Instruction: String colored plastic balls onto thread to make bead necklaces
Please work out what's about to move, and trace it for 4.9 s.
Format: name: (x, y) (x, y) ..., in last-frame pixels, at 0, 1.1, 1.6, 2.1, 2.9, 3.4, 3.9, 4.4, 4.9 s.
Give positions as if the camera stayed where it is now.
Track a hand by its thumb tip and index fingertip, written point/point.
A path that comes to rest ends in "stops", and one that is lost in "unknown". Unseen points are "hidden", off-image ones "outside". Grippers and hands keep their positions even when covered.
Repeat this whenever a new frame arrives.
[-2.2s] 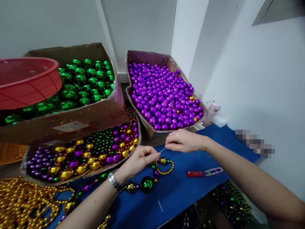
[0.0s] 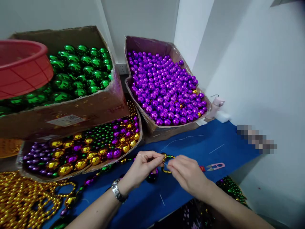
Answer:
green, purple and gold bead necklace: (152, 174) (153, 173) (163, 172) (154, 169) (153, 165) (150, 162) (155, 164) (140, 165) (137, 177)
left hand: (164, 158)/(164, 162) (162, 160)/(163, 154) (160, 165)/(169, 157) (153, 163)/(158, 159) (144, 152)/(145, 160) (139, 161)/(135, 172) (148, 156)/(147, 165) (150, 129)/(146, 139) (135, 136)/(128, 148)
right hand: (169, 169)/(167, 173) (164, 179)/(163, 182) (160, 166)/(155, 170) (164, 163)/(164, 169) (178, 151)/(179, 162) (175, 150)/(181, 161) (169, 153)/(165, 154) (165, 145)/(174, 151) (161, 143)/(170, 145)

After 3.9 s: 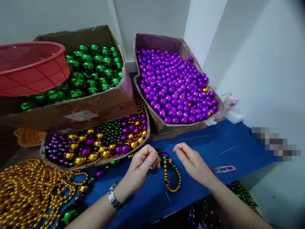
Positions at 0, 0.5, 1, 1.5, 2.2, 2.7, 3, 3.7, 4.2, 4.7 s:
green, purple and gold bead necklace: (163, 162) (150, 161) (149, 173) (172, 171) (169, 152) (156, 176) (154, 179) (151, 177) (154, 180) (150, 176)
left hand: (157, 153)/(155, 162) (162, 126)/(158, 136) (148, 132)/(142, 144) (176, 171)/(177, 177) (166, 150)/(165, 158) (167, 150)/(164, 159) (170, 155)/(167, 162) (161, 151)/(158, 159) (162, 156)/(160, 163) (146, 145)/(148, 149)
right hand: (177, 152)/(173, 152) (174, 143)/(183, 150) (171, 141)/(180, 144) (175, 160)/(180, 169) (174, 165)/(173, 153) (174, 161)/(164, 153) (171, 161)/(164, 152) (169, 184)/(164, 184) (168, 160)/(163, 161) (174, 152)/(171, 155)

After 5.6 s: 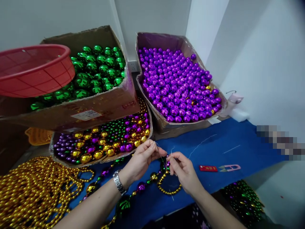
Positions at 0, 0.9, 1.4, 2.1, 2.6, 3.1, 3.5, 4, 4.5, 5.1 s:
green, purple and gold bead necklace: (154, 177) (153, 178) (153, 178) (153, 178) (161, 179) (161, 177) (161, 177) (158, 174) (156, 175) (158, 173)
left hand: (157, 144)/(158, 151) (155, 156)/(155, 152) (137, 137)/(138, 129) (135, 150)/(141, 138) (165, 163)/(167, 163) (167, 164)/(167, 172) (165, 166)/(166, 171) (166, 175)/(166, 170) (150, 162)/(152, 171) (156, 160)/(153, 169)
right hand: (170, 159)/(167, 160) (172, 160)/(168, 161) (172, 160)/(168, 162) (169, 166)/(166, 168) (167, 169)/(164, 172) (171, 165)/(169, 170) (170, 161)/(167, 162) (170, 164)/(169, 170) (183, 159)/(182, 166) (179, 160)/(183, 171)

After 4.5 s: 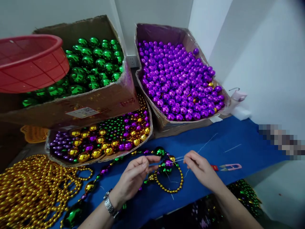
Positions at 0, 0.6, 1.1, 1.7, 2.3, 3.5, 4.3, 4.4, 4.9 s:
green, purple and gold bead necklace: (156, 176) (158, 173) (156, 176) (156, 179) (158, 183) (162, 170) (160, 178) (164, 178) (170, 178)
left hand: (150, 162)/(152, 171) (156, 160)/(153, 169) (163, 161)/(166, 165) (161, 160)/(162, 166) (163, 163)/(162, 169) (157, 158)/(154, 166) (161, 163)/(165, 168) (163, 165)/(166, 164) (174, 171)/(173, 165)
right hand: (184, 159)/(183, 166) (180, 160)/(184, 171) (173, 158)/(169, 161) (166, 165)/(159, 161) (159, 171)/(157, 173) (183, 159)/(184, 169) (166, 169)/(167, 176) (168, 165)/(168, 171) (174, 144)/(173, 150)

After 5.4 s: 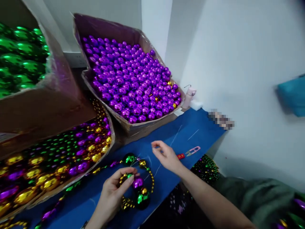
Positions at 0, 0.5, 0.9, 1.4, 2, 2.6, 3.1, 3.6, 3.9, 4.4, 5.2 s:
green, purple and gold bead necklace: (136, 184) (139, 188) (139, 193) (139, 198) (138, 198) (132, 193) (138, 199) (139, 201) (139, 201) (140, 199) (122, 180)
pink thread snips: (193, 151) (192, 151) (156, 171) (136, 181) (143, 173) (175, 168) stops
red lighter: (181, 156) (181, 156) (181, 156) (181, 156) (181, 156) (176, 159) (161, 164) (140, 177) (142, 173) (145, 173) (172, 159)
left hand: (134, 177)/(134, 171) (132, 179)/(133, 168) (133, 186)/(134, 168) (132, 191)/(134, 170) (130, 190)/(132, 169) (128, 182)/(131, 164) (132, 190)/(137, 167) (135, 192)/(136, 163) (134, 192)/(136, 164) (136, 191)/(137, 164) (111, 146)/(106, 133)
right hand: (155, 148)/(153, 146) (200, 154)/(193, 151) (161, 166)/(155, 168) (138, 177)/(134, 183) (148, 172)/(142, 174) (179, 159)/(175, 154) (160, 168)/(154, 165) (137, 173)/(141, 181) (138, 172)/(140, 180) (139, 176)/(141, 177) (132, 191)/(130, 184)

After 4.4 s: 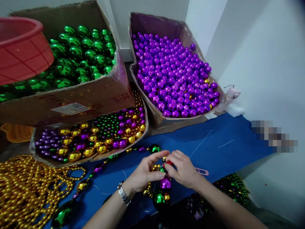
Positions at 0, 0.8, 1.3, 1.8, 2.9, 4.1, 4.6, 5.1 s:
green, purple and gold bead necklace: (162, 184) (152, 162) (147, 160) (150, 163) (146, 165) outside hidden hidden
red lighter: (169, 163) (197, 159) stops
left hand: (167, 176)/(168, 153) (157, 131)/(152, 119) (124, 126)/(118, 109) (151, 153)/(151, 152) (133, 131)/(142, 125) unknown
right hand: (167, 164)/(168, 166) (161, 175)/(160, 168) (186, 128)/(178, 130) (180, 133)/(171, 137) (254, 135)/(253, 135) unknown

